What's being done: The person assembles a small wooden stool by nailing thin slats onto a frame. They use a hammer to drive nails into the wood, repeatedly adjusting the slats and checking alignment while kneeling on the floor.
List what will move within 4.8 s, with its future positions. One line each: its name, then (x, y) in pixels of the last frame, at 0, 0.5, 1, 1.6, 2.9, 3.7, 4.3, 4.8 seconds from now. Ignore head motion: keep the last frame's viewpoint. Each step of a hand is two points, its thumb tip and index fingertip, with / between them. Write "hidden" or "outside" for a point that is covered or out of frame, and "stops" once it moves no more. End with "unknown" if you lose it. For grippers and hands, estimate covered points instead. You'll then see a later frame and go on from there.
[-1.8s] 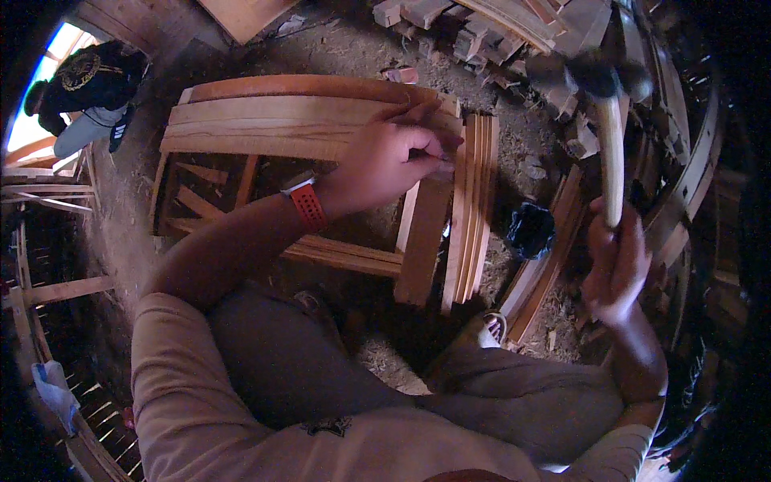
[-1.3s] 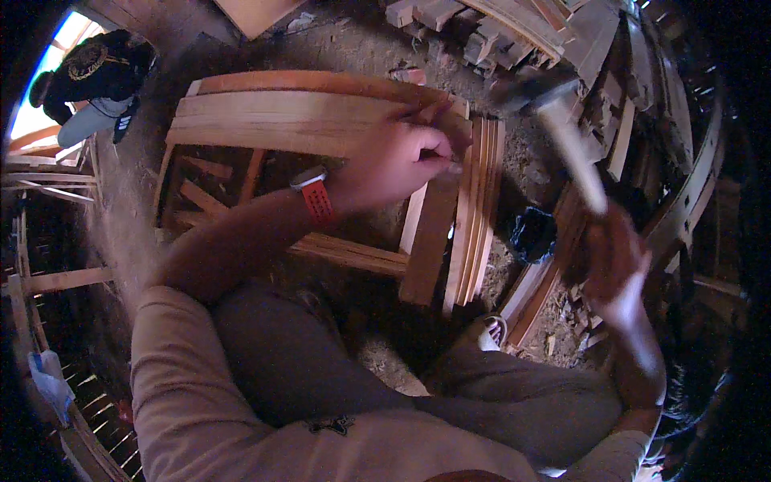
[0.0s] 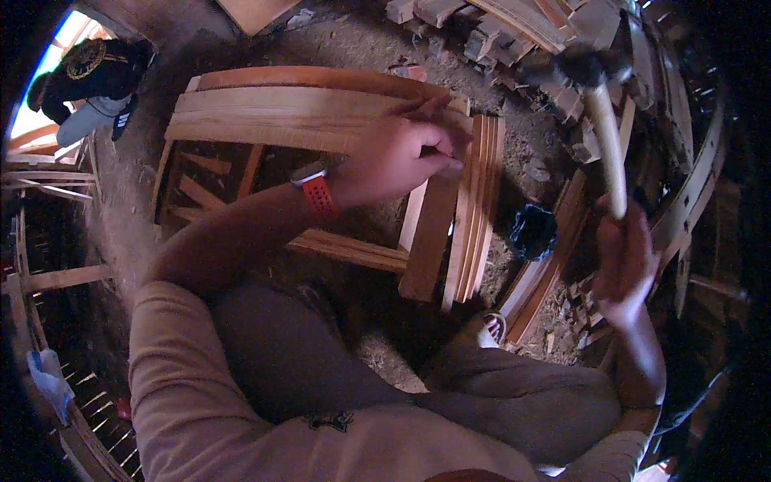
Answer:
wooden-handled hammer: (606, 133) (549, 144) (569, 132) (621, 108) (609, 113) (511, 182) (635, 136) (501, 183)
left hand: (455, 166)/(442, 159) (455, 170)/(441, 162) (435, 139)/(446, 113) (417, 112)/(414, 80) (414, 118)/(413, 82) (422, 112)/(423, 81) stops
right hand: (594, 227)/(589, 207) (587, 225)/(582, 195) (597, 222)/(597, 191) (618, 220)/(617, 195) (609, 221)/(608, 191) (570, 235)/(567, 222) (575, 224)/(580, 204) (563, 230)/(565, 219)

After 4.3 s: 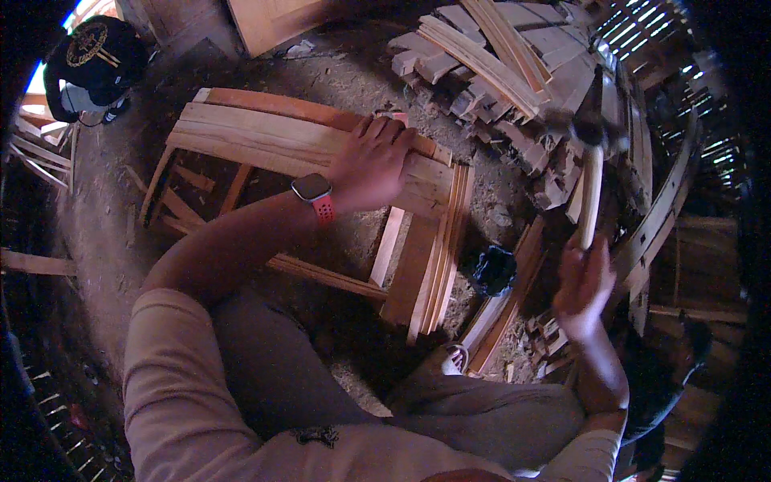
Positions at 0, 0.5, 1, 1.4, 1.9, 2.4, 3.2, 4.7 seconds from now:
wooden-handled hammer: (593, 187) (469, 224) (600, 178) (525, 215) (526, 196) (481, 222) (480, 216) (556, 219)
right hand: (537, 260)/(542, 244) (526, 266)/(527, 257) (576, 243)/(568, 241) (575, 244)/(566, 248) (544, 259)/(540, 249) (534, 262)/(534, 256) (528, 262)/(527, 257) (552, 250)/(555, 242)

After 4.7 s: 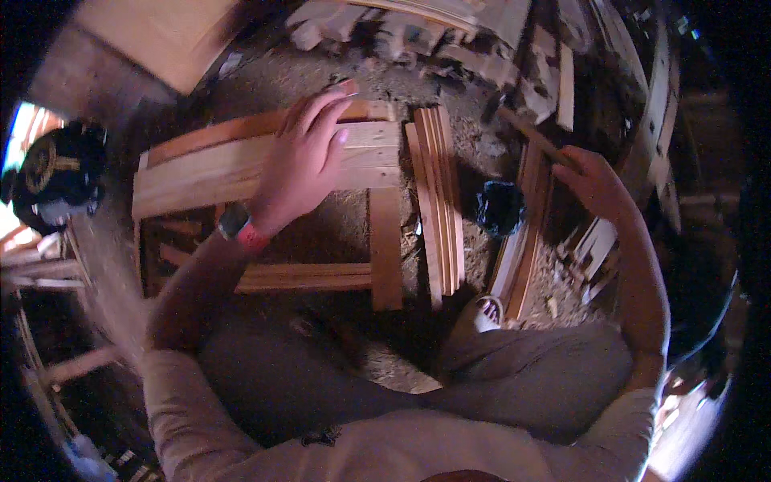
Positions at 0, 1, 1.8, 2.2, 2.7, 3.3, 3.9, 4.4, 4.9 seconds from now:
wooden-handled hammer: (530, 135) (494, 252) (503, 241) stops
wooden stool frame: (275, 205) (307, 198) (296, 209) (283, 213) (280, 223) (280, 215) (266, 216) (275, 211) (292, 204)
left hand: (339, 132)/(347, 102) (346, 146)/(353, 119) (348, 164)/(351, 126) (347, 172)/(352, 133) (343, 171)/(339, 119) (345, 162)/(345, 112) (368, 167)/(365, 117) (377, 160)/(376, 112) (353, 160)/(352, 114)
right hand: (551, 168)/(553, 158) (515, 253)/(521, 247) (488, 222)/(485, 221) (495, 209)/(492, 204) (427, 158)/(415, 155) (474, 182)/(469, 174) (577, 436)/(576, 440) (570, 371)/(568, 373) (492, 298)/(498, 299)

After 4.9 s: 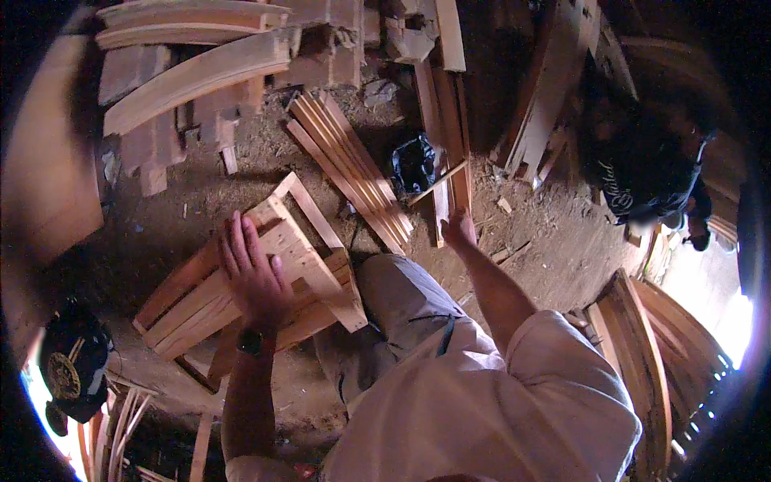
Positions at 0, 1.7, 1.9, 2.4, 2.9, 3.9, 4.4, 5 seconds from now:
wooden stool frame: (253, 283) (239, 280) (254, 295) (278, 315) (277, 309) (281, 319) stops
thin curved wooden slat: hidden (542, 199) (533, 211) (300, 317) (285, 340) (289, 353) (287, 343) (281, 344)
left hand: (273, 252)/(243, 216) (283, 301)/(270, 299) (299, 311)/(285, 311) (313, 338)/(303, 336) (313, 341)/(307, 337) (303, 348)/(298, 348) (307, 353)/(300, 351) (212, 363)/(203, 365)
right hand: (445, 221)/(452, 217) (529, 255)/(530, 254) (524, 267)/(526, 265) (447, 283)/(441, 277) (378, 290)/(369, 280) (380, 310)/(374, 303) (378, 294)/(374, 288) (363, 290)/(365, 276)

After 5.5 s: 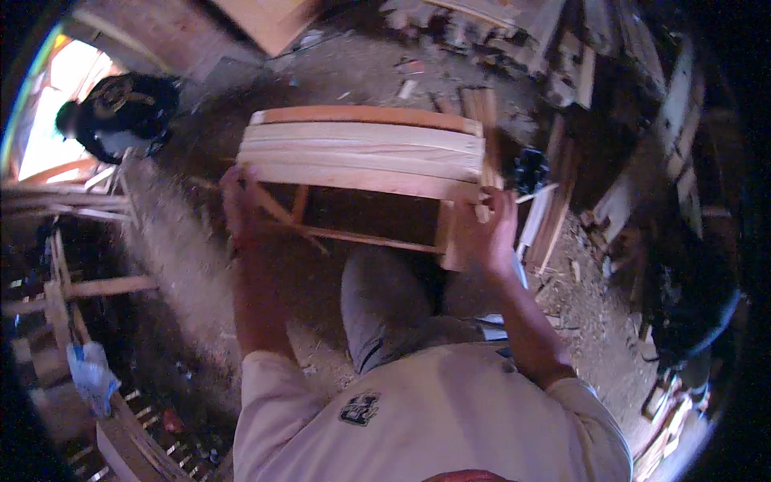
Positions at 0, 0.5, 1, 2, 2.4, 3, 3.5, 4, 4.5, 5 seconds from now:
small metal nail: hidden hidden hidden hidden hidden (502, 261) (479, 308) hidden hidden hidden
left hand: (246, 174)/(239, 171) (244, 166)/(238, 168) (249, 167)/(237, 171) (239, 164)/(234, 172) (241, 172)/(230, 178) (214, 170)/(213, 167) (460, 324)/(473, 309) (415, 258)/(411, 254) (394, 200)/(391, 195) (391, 200)/(388, 194)
right hand: (461, 204)/(486, 187) (462, 206)/(477, 193) (464, 204)/(478, 196) (455, 207)/(467, 205) (469, 213)/(473, 197) (502, 268)/(499, 259) (474, 314)/(486, 293) (510, 224)/(511, 214) (519, 212)/(517, 204) (512, 203)/(512, 203)

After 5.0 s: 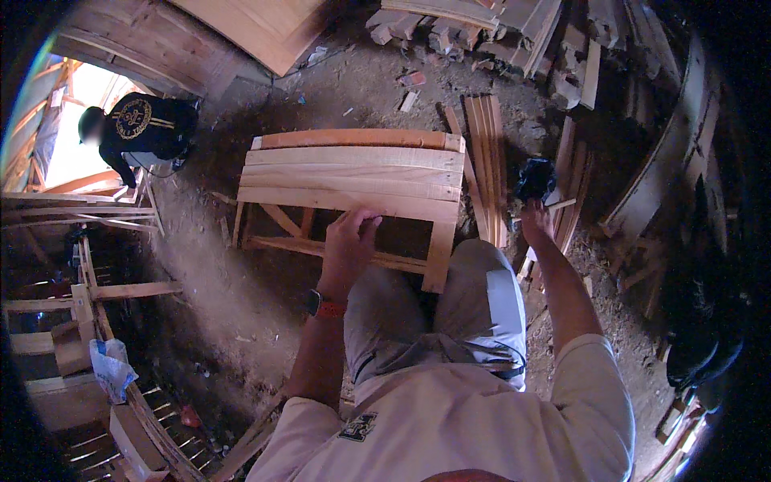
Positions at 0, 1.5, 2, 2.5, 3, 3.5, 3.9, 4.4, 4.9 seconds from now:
wooden-handled hammer: (548, 208) (501, 338) (503, 335) (503, 337) (504, 353) (520, 351) (500, 281) (477, 230) (470, 221)
small metal nail: hidden (442, 191) (448, 191) (448, 192) (452, 191) (457, 189) (458, 190) (451, 198) (452, 198)
left hand: (379, 217)/(376, 211) (442, 193)/(444, 175) (445, 191)/(447, 180) (445, 189)/(447, 182) (452, 193)/(449, 187) (456, 191)/(451, 185) (456, 193)/(452, 188) (449, 201)/(448, 198) (447, 202)/(447, 198)
right hand: (526, 215)/(526, 214) (492, 322)/(497, 317) (493, 323)/(499, 317) (494, 326)/(498, 318) (507, 349)/(510, 331) (528, 347)/(529, 329) (522, 282)/(529, 265) (516, 238)/(518, 219) (514, 236)/(519, 217)

